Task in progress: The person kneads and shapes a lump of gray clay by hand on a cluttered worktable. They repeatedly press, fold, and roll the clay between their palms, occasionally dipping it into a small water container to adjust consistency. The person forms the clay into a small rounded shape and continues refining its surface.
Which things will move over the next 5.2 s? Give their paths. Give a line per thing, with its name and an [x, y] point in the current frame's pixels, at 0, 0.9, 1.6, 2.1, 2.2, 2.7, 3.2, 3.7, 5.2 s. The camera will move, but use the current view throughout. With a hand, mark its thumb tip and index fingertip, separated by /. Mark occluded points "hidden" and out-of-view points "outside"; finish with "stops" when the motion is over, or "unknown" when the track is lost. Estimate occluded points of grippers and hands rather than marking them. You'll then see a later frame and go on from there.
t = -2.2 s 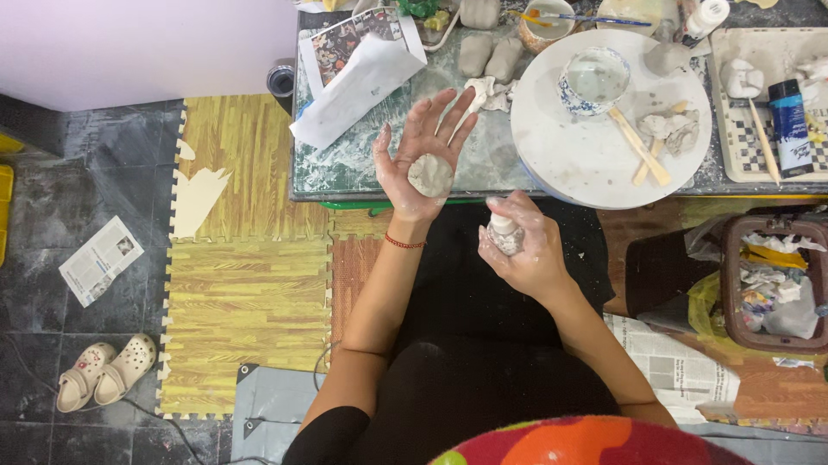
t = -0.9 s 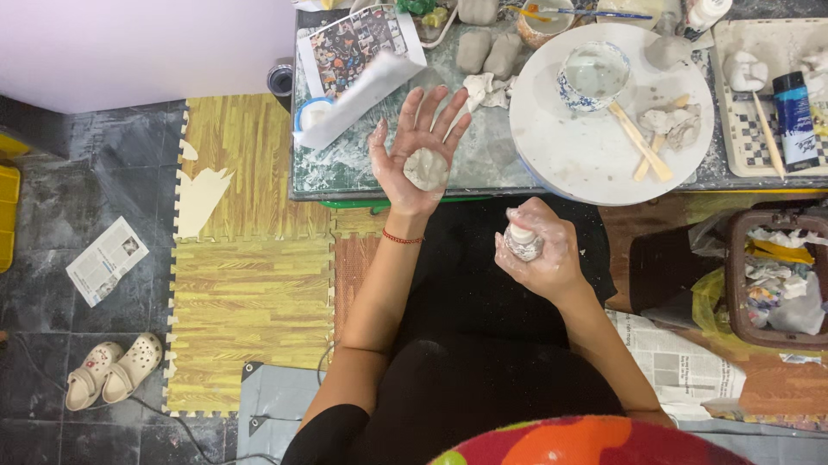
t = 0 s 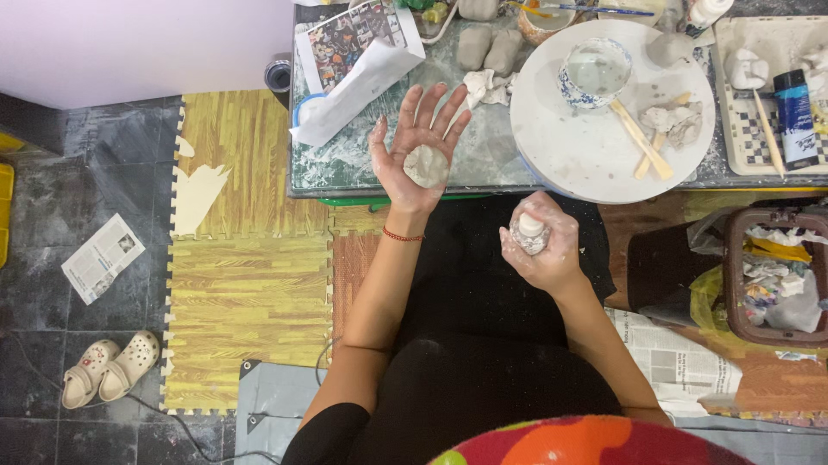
lump of gray clay: [426, 167] [423, 166] [418, 170] [471, 201] [471, 209] [482, 220] [482, 219] [503, 229] [495, 255]
small clay-smeared spray bottle: [529, 232] [505, 229] [492, 130] [489, 133] stops
left hand: [379, 123]/[421, 89] [375, 123]/[416, 88] [373, 123]/[408, 92] [422, 149]/[484, 127] [413, 155]/[486, 125] [404, 154]/[496, 103] [446, 152]/[494, 132] [482, 200]/[539, 159] [480, 191]/[525, 211]
right hand: [501, 235]/[518, 209] [479, 230]/[495, 206] [472, 135]/[524, 97] [475, 198]/[478, 159] [472, 209]/[477, 168] [492, 224]/[482, 197] [513, 254]/[488, 205] [510, 235]/[492, 192] [528, 256]/[504, 224]

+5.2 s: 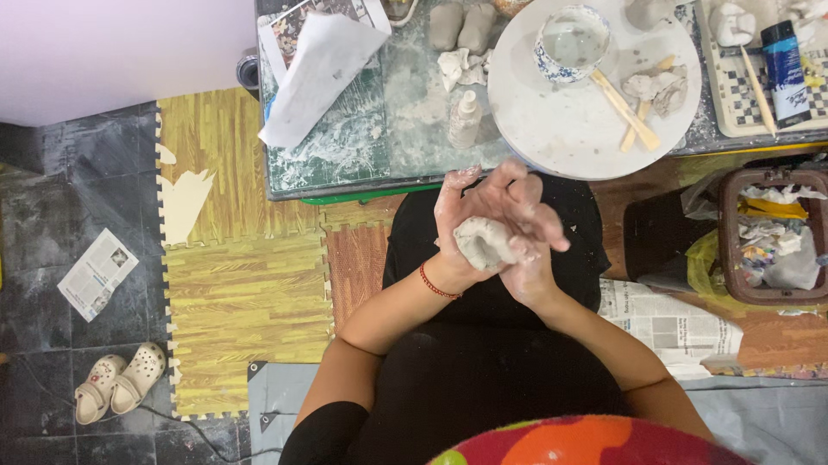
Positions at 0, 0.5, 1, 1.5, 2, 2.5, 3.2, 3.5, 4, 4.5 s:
lump of gray clay: [484, 243] [493, 211] [484, 236] [492, 237] [494, 228] [507, 229] [507, 236] [493, 220] [520, 237] [517, 252]
left hand: [462, 178]/[510, 195] [466, 152]/[553, 146] [422, 163]/[527, 140] [468, 199]/[544, 190] [455, 157]/[521, 106] [511, 149]/[568, 146] [500, 151]/[581, 135] [479, 141]/[558, 116] [497, 164]/[582, 119] [458, 166]/[596, 156]
right hand: [517, 240]/[491, 209] [501, 214]/[501, 169] [502, 239]/[502, 192] [512, 240]/[513, 169] [499, 242]/[580, 168] [507, 233]/[507, 195] [517, 227]/[518, 207] [505, 254]/[507, 204] [525, 228]/[533, 183] [525, 251]/[523, 227]

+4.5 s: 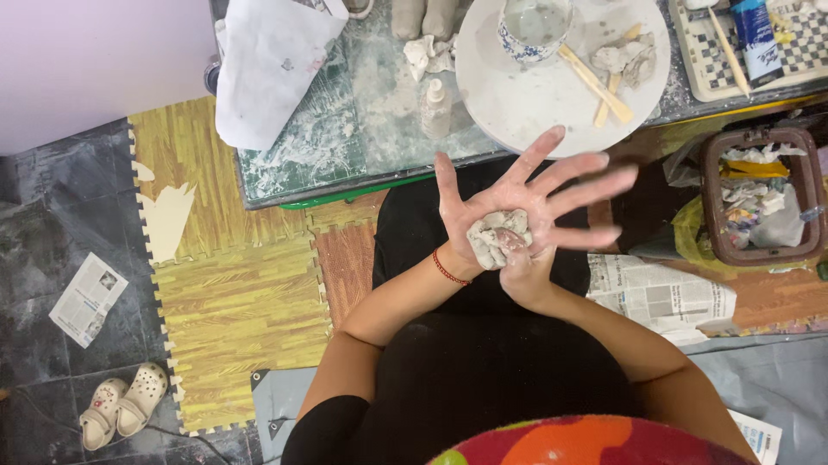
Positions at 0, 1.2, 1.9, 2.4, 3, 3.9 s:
lump of gray clay: [499, 238] [489, 222] [498, 190] [510, 190] [502, 198] [497, 211]
left hand: [428, 156]/[564, 133] [407, 163]/[506, 124] [466, 126]/[510, 83] [510, 185]/[525, 150] [441, 143]/[548, 82] [497, 178]/[564, 97]
right hand: [511, 236]/[507, 212] [491, 222]/[510, 183] [469, 230]/[554, 145] [513, 219]/[560, 169] [501, 206]/[503, 161] [522, 211]/[474, 173]

